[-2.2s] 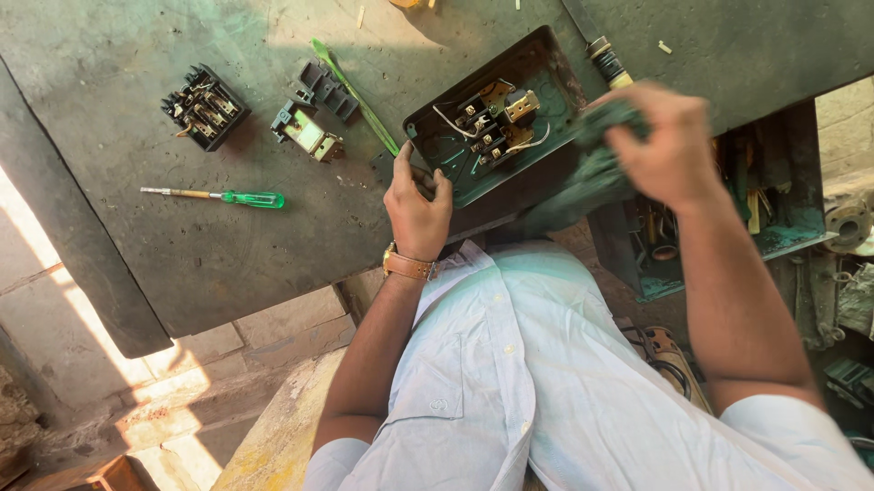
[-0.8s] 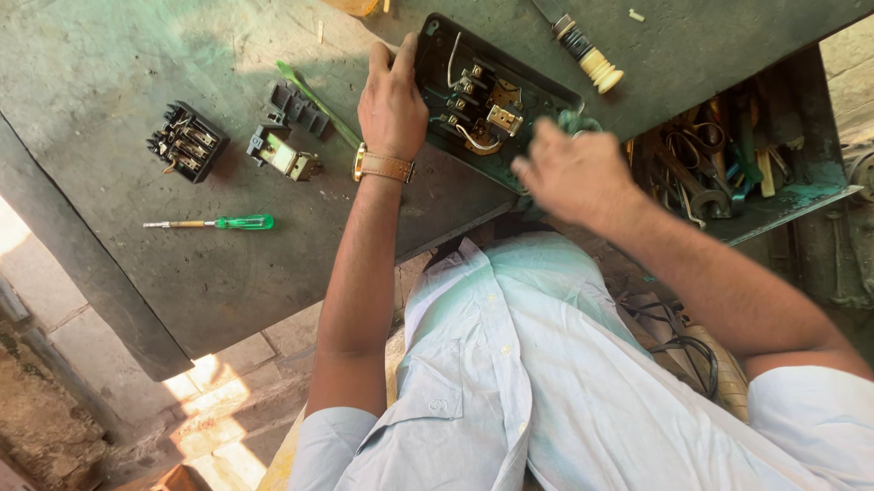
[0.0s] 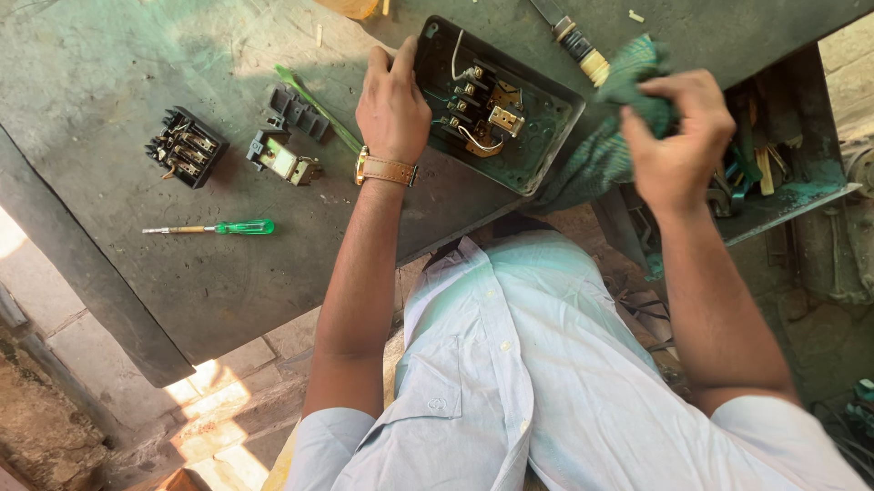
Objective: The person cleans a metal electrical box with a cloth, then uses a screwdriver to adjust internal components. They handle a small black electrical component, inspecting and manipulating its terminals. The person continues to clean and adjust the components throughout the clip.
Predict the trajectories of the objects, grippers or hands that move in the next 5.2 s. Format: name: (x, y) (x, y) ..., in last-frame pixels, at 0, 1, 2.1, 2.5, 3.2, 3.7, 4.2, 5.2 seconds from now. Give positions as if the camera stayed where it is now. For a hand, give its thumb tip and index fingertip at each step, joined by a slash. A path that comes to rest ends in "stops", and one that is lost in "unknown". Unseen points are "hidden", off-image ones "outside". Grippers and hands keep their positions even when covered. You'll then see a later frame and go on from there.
metal electrical box: (494, 106) (492, 109) (506, 77) (510, 69) (512, 63) (506, 70) (503, 73) (489, 86)
green checked cloth: (615, 123) (546, 162) (551, 133) (560, 149) (559, 141) (544, 152) (541, 165) (538, 156)
left hand: (409, 71)/(411, 29) (416, 63)/(416, 33) (439, 36)/(443, 3) (444, 32)/outside (447, 30)/outside (435, 32)/(440, 1) (434, 32)/(437, 1) (426, 35)/(425, 6)
right hand: (628, 98)/(641, 92) (521, 168)/(538, 129) (520, 169)/(521, 137) (541, 115)/(571, 102) (548, 109)/(564, 107) (533, 138)/(523, 138) (497, 153)/(509, 144) (530, 118)/(516, 119)

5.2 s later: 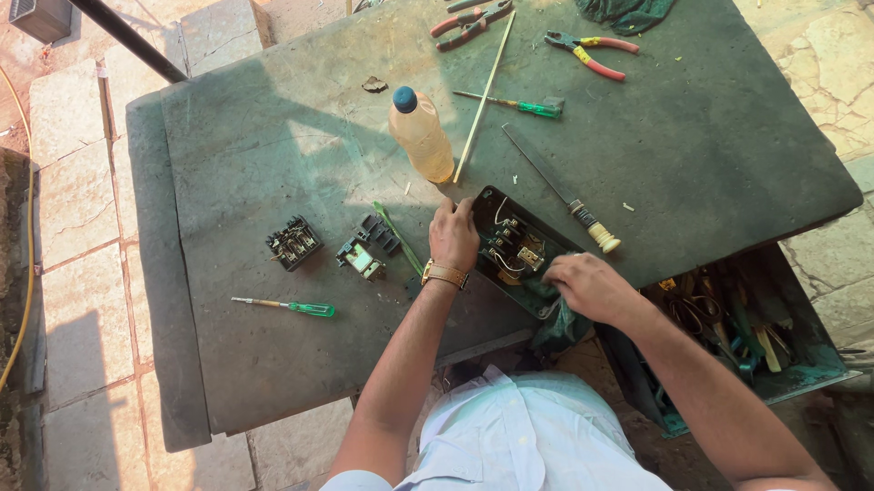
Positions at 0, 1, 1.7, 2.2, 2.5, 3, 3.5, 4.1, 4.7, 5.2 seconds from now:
metal electrical box: (519, 251) (507, 258) (497, 239) (506, 229) (498, 261) (489, 306) (486, 314) (475, 298) (467, 277) (458, 269)
green checked cloth: (560, 316) (557, 308) (654, 338) (638, 343) (662, 362) (660, 322) (680, 280) (653, 279) (663, 244) (663, 244)
large green-handled screwdriver: (516, 105) (516, 105) (516, 105) (516, 105) (516, 105) (516, 105) (516, 105) hidden hidden (602, 157)
left hand: (472, 207)/(475, 189) (464, 207)/(464, 195) (437, 221)/(433, 199) (398, 277)/(334, 252) (411, 284)/(351, 294) (334, 363)/(296, 353) (321, 362)/(357, 300) (411, 342)/(406, 293) (402, 316)/(391, 248) (403, 301)/(379, 231)
right hand: (553, 282)/(541, 281) (524, 304)/(537, 302) (700, 313)/(691, 332) (677, 332)/(663, 341) (701, 360)/(686, 366) (676, 314)/(668, 300) (604, 297)/(606, 260) (673, 247)/(669, 239) unknown

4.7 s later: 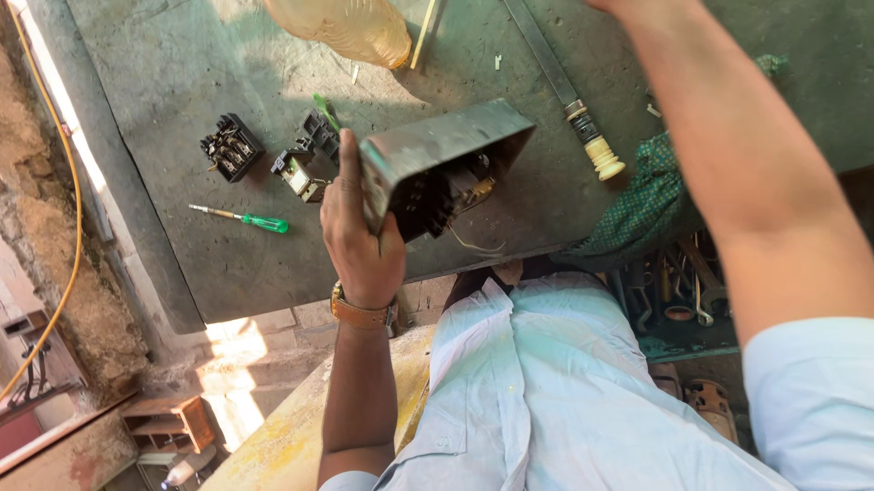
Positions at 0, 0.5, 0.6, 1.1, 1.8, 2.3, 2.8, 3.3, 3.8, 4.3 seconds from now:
metal electrical box: (444, 166) (434, 155) (439, 146) (449, 89) (525, 72) (489, 100) (432, 138) stops
large green-handled screwdriver: hidden outside (691, 52) (740, 162) (754, 201) (571, 229) (475, 223) (487, 228) (482, 215) (524, 193)
left hand: (371, 209)/(342, 134) (372, 192)/(327, 110) (379, 180)/(330, 104) (442, 134)/(370, 114) (539, 48)/outside (471, 84)/(449, 16) (390, 128)/(345, 73) (379, 131)/(326, 79) (383, 130)/(332, 78) (384, 134)/(338, 86)

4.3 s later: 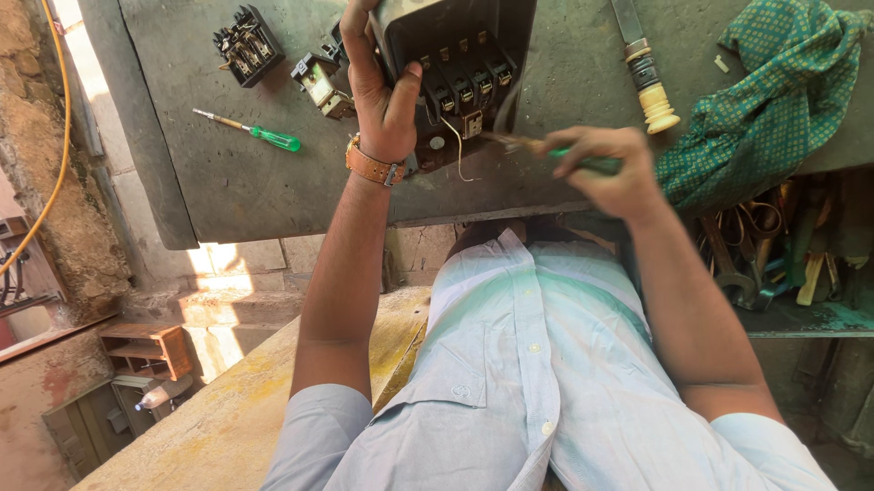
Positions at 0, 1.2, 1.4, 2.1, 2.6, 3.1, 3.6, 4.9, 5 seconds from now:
metal electrical box: (457, 79) (494, 62) (526, 51) (511, 50) (470, 75) (494, 69) (472, 66) (484, 59) (484, 59)
large green-handled screwdriver: (550, 150) (579, 140) (625, 137) (611, 167) (535, 173) (515, 191) (518, 184) (562, 134) (562, 129)
left hand: (410, 65)/outside (458, 42)/outside (486, 50)/outside (452, 45)/outside (411, 67)/(384, 13) (430, 67)/(416, 17) (414, 71)/(389, 17) (421, 74)/(410, 18) (419, 75)/(407, 19)
right hand: (565, 176)/(556, 174) (599, 161)/(588, 165) (638, 165)/(632, 175) (620, 198)/(621, 199) (547, 188)/(542, 179) (516, 206)/(505, 198) (532, 206)/(522, 201) (565, 157)/(564, 157) (567, 157)/(562, 158)

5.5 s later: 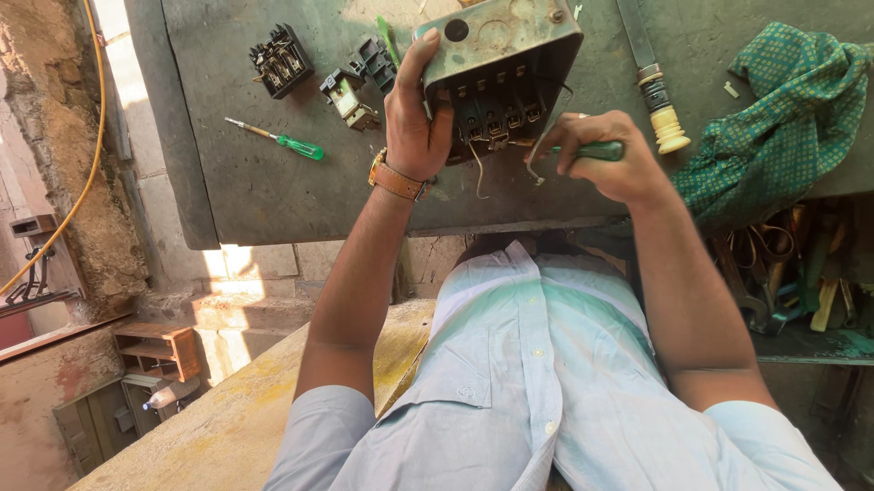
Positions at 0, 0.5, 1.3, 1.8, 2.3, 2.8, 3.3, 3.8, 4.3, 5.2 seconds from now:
metal electrical box: (500, 75) (498, 80) (499, 80) (491, 78) (497, 78) (496, 75) (512, 75) (560, 48) (543, 57) (529, 58)
large green-handled screwdriver: (567, 147) (553, 147) (571, 140) (572, 135) (560, 136) (555, 137) (598, 148) (628, 171) (529, 158) (660, 168)
left hand: (436, 92)/(428, 35) (437, 85)/(420, 29) (437, 84)/(422, 26) (432, 84)/(413, 24) (438, 85)/(419, 24) (438, 83)/(421, 21) (456, 78)/(445, 4) (500, 32)/outside (486, 29)/outside (495, 35)/outside
right hand: (571, 171)/(565, 172) (567, 172)/(557, 174) (574, 165)/(567, 157) (581, 161)/(570, 152) (573, 165)/(570, 157) (565, 160)/(564, 156) (603, 170)/(609, 172) (650, 207)/(653, 206) (543, 186)/(544, 189) (675, 210)/(671, 209)

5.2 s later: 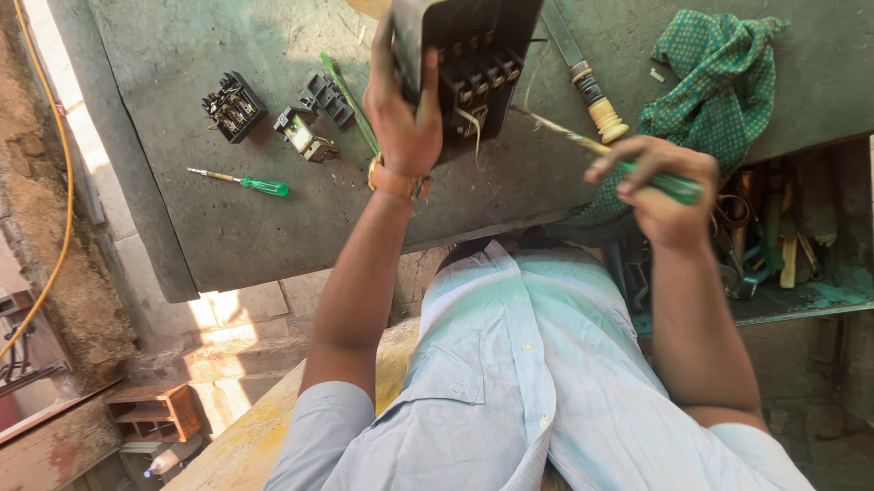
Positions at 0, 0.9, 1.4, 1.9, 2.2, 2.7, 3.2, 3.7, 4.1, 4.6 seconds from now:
metal electrical box: (467, 71) (81, 364) (135, 285) (110, 285) (115, 339) (193, 310) (389, 185) (487, 157) (491, 151) (493, 131)
green checked cloth: (710, 93) (710, 93) (710, 93) (710, 93) (710, 93) (710, 93) (710, 93) (679, 138) (571, 161) (635, 200)
large green-handled screwdriver: (612, 155) (522, 92) (486, 119) (481, 126) (491, 137) (509, 158) (543, 70) (557, 41) stops
left hand: (431, 55)/(389, 11) (94, 346)/(28, 419) (146, 316)/(105, 327) (114, 364)/(96, 320) (83, 355)/(74, 313) (154, 364)/(156, 309) (358, 196)/(325, 161) (456, 181)/(402, 123) (455, 170)/(402, 111) (453, 138)/(410, 63)
right hand: (629, 193)/(625, 192) (583, 117)/(575, 135) (531, 141)/(523, 164) (521, 152)/(523, 175) unknown

